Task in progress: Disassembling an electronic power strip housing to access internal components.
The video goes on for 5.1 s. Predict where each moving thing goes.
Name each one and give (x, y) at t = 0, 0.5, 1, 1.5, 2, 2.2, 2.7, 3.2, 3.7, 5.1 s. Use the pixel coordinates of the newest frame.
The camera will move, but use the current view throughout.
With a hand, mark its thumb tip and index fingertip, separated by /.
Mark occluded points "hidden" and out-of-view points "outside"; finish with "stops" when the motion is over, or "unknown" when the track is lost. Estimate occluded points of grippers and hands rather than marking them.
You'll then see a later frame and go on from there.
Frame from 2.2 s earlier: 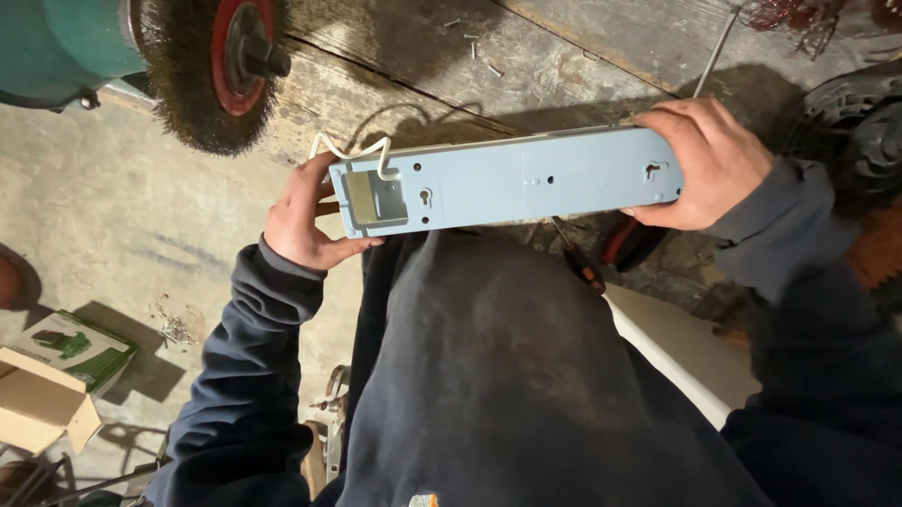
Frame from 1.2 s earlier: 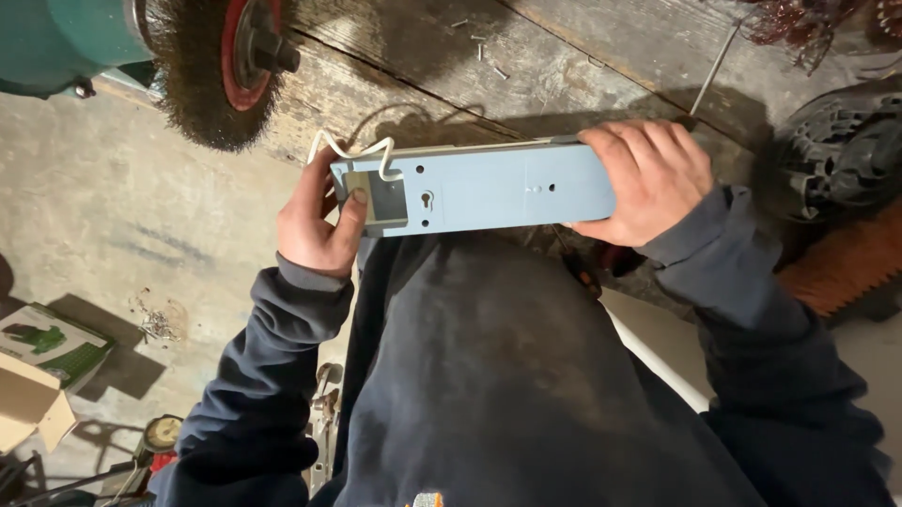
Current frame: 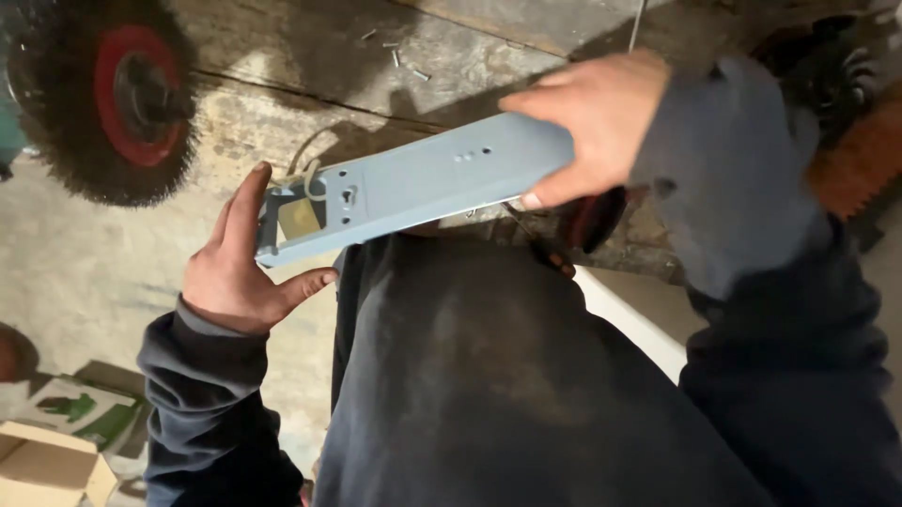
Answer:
blue-gray plastic cover: (426, 180) (412, 155) (395, 132) (388, 123) (410, 116) (409, 109) (427, 132) (433, 149) (438, 139) (454, 153)
left hand: (331, 278)/(258, 168) (238, 220)/(240, 188) (276, 223)/(243, 183) (273, 219)/(255, 199) (281, 219)/(253, 195) (281, 220)/(258, 199) (269, 226)/(248, 205) (278, 223)/(251, 208) (277, 222)/(251, 202) (281, 226)/(256, 208)
right hand: (536, 208)/(515, 101) (489, 148)/(481, 110) (470, 95)/(471, 63) (464, 72)/(462, 40) (519, 204)/(517, 182) (507, 205)/(522, 166) (499, 183)/(525, 169) (505, 184)/(530, 171) (522, 231)/(530, 220) (492, 210)/(531, 198)

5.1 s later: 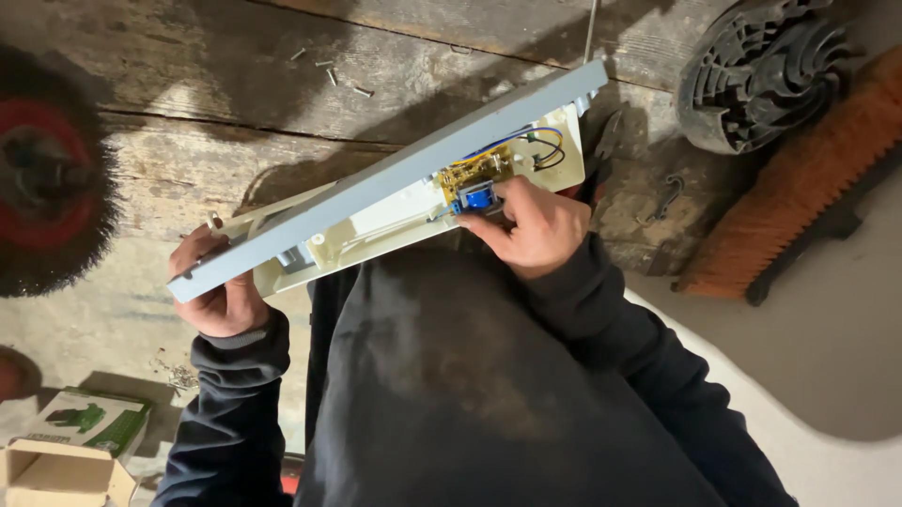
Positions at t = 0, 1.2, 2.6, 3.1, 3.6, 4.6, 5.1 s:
blue-gray plastic cover: (397, 176) (338, 127) (336, 45) stops
black and orange screwdriver: (494, 254) (494, 254) (494, 254) (494, 254) (518, 244) (617, 245) (605, 236)
left hand: (243, 255)/(216, 238) (241, 270)/(212, 236) (343, 331)/(344, 314) (454, 302)/(458, 287) (445, 261)/(459, 268) (437, 190)/(440, 182) (436, 189)/(438, 183)
right hand: (462, 218)/(502, 202) (457, 215)/(504, 204) (459, 241)/(460, 236) (467, 302)/(471, 294) (512, 258)/(514, 234) (633, 254)/(648, 232) (620, 248)/(634, 220)

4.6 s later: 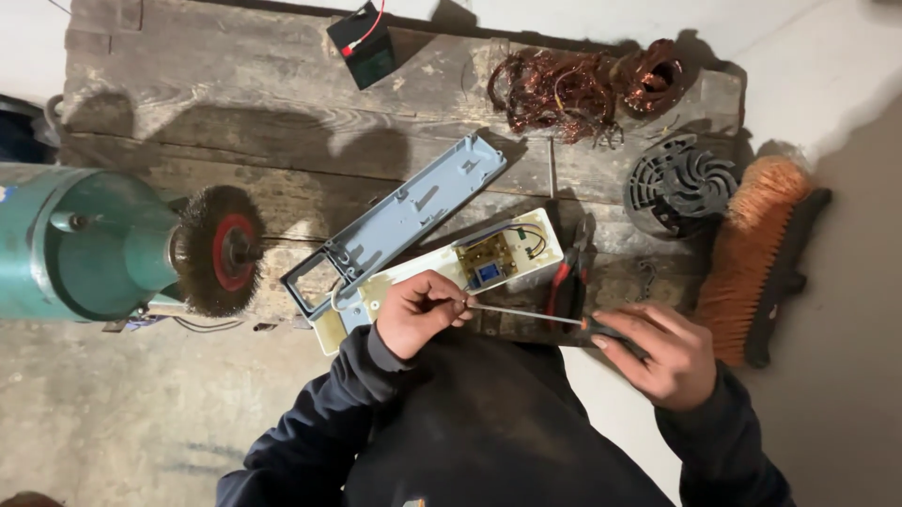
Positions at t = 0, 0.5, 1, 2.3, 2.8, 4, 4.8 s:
black and orange screwdriver: (581, 324) (574, 321) (546, 281) (499, 256) (495, 258) hidden hidden
small metal screw: (467, 303) (465, 298) (460, 269) hidden hidden hidden hidden
left hand: (457, 306)/(459, 300) (456, 304)/(457, 300) (454, 274)/(456, 267) (460, 278)/(469, 260) (456, 276)/(476, 253) (450, 282)/(467, 263) (453, 278)/(463, 260)
right hand: (599, 336)/(603, 316) (591, 334)/(593, 310) (566, 300)/(558, 273) (521, 273)/(522, 264) (508, 279)/(524, 261) (522, 280)/(509, 275) (519, 287)/(507, 281)

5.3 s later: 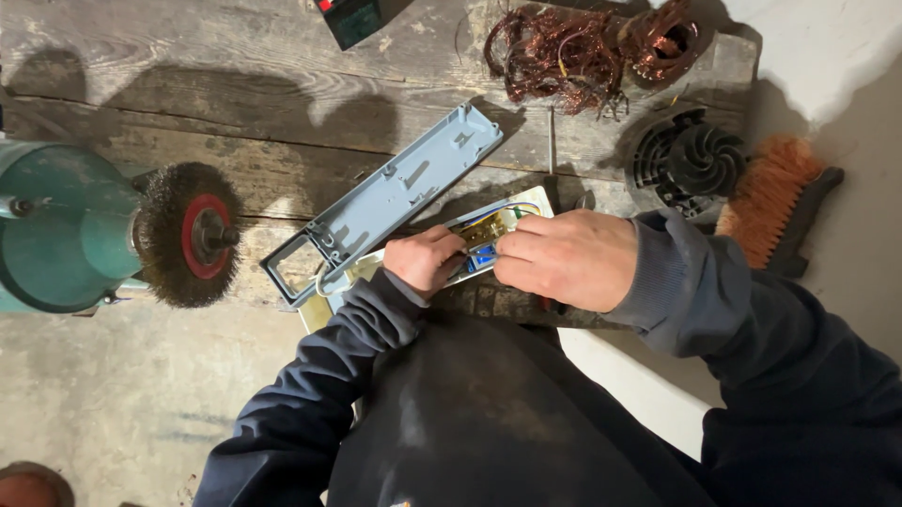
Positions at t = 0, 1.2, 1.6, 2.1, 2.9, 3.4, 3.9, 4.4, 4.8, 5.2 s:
black and orange screwdriver: hidden (499, 237) (498, 238) (488, 231) (488, 237) (485, 265) (482, 239) (481, 236) (489, 240) (488, 241)
right hand: (526, 278)/(512, 272) (498, 258)/(508, 228) (525, 254)/(504, 222) (479, 258)/(504, 212) (492, 261)/(497, 206) (488, 295)/(494, 234) (471, 274)/(508, 218) (478, 261)/(520, 216) (490, 265)/(531, 220) (486, 276)/(515, 233)

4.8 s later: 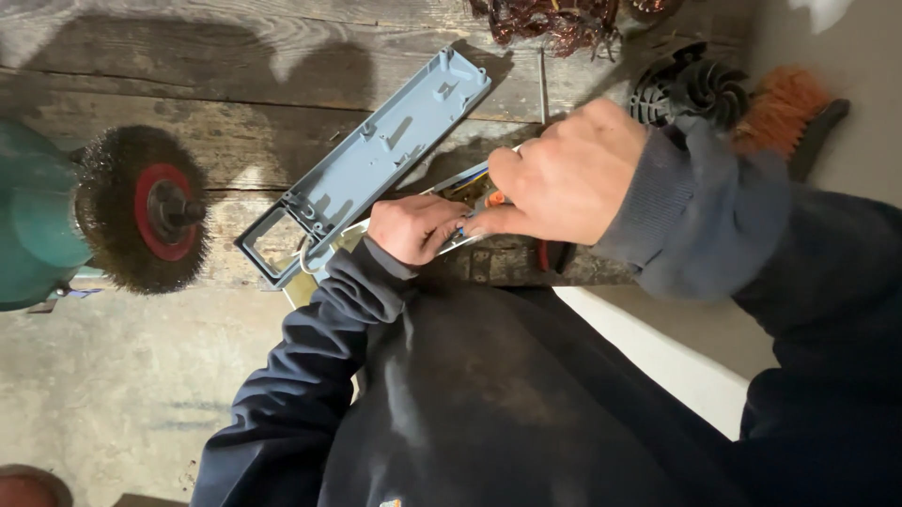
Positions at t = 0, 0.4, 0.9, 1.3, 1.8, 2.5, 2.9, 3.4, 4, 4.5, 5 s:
black and orange screwdriver: (490, 201) (489, 202) (480, 219) (478, 221) (483, 218) (488, 214) (493, 211) (468, 184) (490, 211) (489, 217) (485, 223)
right hand: (492, 229)/(536, 177) (489, 241)/(518, 192) (494, 257)/(532, 210) (508, 253)/(496, 218) (494, 252)/(514, 203) (475, 232)/(507, 212) (470, 230)/(499, 213) (475, 232)/(506, 216) (524, 211)/(511, 156) (474, 243)/(534, 200) (464, 227)/(528, 211)

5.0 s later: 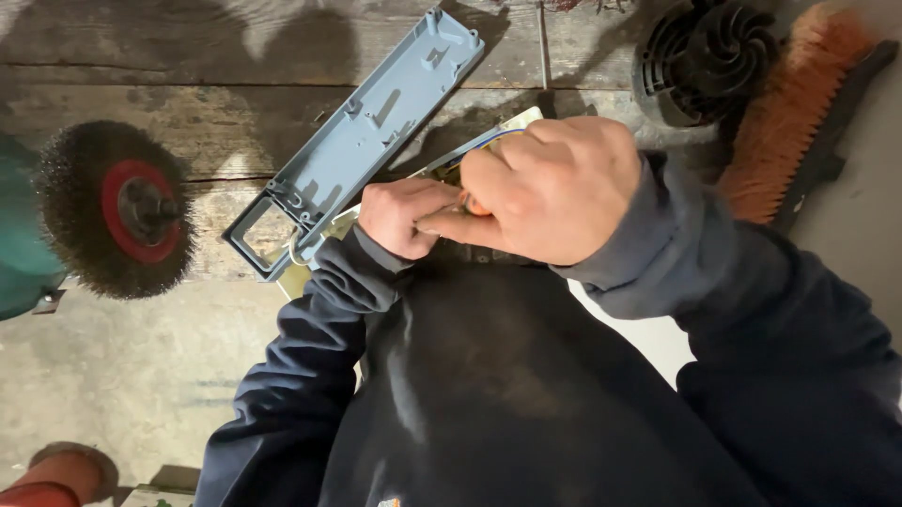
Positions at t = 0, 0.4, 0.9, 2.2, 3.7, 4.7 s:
black and orange screwdriver: (472, 204) (470, 206) (472, 197) (721, 240) (636, 242) (581, 275)
left hand: (448, 216)/(460, 197) (451, 210)/(461, 197) (451, 211)/(460, 198) (439, 289)/(442, 270) (446, 269)/(447, 248) (417, 258)/(424, 250)
right hand: (444, 213)/(513, 193) (490, 248)/(493, 192) (491, 255)/(475, 189) (739, 262)/(732, 207) (662, 245)/(650, 208) (651, 301)/(668, 260)

